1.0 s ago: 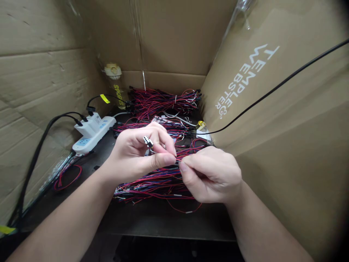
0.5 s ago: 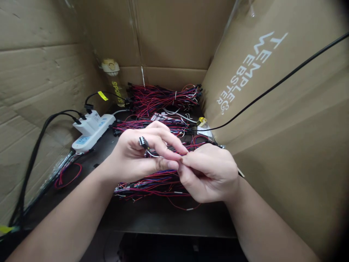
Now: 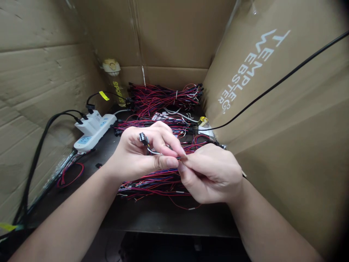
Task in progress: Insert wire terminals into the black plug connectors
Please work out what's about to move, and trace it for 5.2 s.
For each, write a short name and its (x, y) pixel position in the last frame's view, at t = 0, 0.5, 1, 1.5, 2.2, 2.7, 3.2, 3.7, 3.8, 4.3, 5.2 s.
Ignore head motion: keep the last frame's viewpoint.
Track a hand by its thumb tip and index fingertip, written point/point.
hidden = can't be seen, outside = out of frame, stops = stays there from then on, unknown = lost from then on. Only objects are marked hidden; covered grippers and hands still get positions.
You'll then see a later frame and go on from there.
wire harness with black plug connector: (145, 140) (146, 134) (146, 141) (144, 142) (146, 142) (144, 139) (149, 139) (149, 144) (153, 151) (147, 148) (153, 147)
left hand: (186, 168)/(170, 166) (179, 162)/(168, 159) (182, 170)/(180, 167) (177, 163)/(162, 164) (184, 172)/(182, 168) (182, 164)/(171, 163) (188, 172)/(177, 159) (185, 168)/(183, 163) (187, 174)/(179, 170) (188, 171)/(162, 166) (186, 170)/(181, 166)
right hand: (181, 165)/(191, 184) (183, 161)/(193, 181) (187, 166)/(196, 182) (184, 171)/(197, 189) (187, 162)/(199, 184) (183, 164)/(197, 184) (186, 164)/(195, 182) (186, 161)/(207, 179) (186, 163)/(205, 180) (185, 162)/(200, 181) (187, 161)/(199, 179)

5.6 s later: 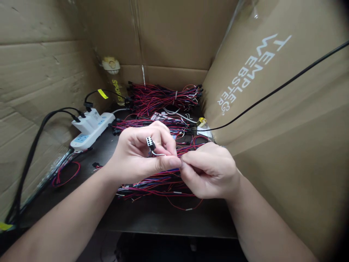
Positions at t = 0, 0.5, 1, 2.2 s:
wire harness with black plug connector: (151, 145) (151, 136) (158, 136) (151, 133)
left hand: (190, 175)/(158, 164) (182, 164)/(182, 156) (179, 159)/(181, 155) (184, 150)/(161, 156)
right hand: (181, 163)/(195, 180) (186, 162)/(197, 182) (176, 154)/(167, 169) (178, 160)/(177, 171)

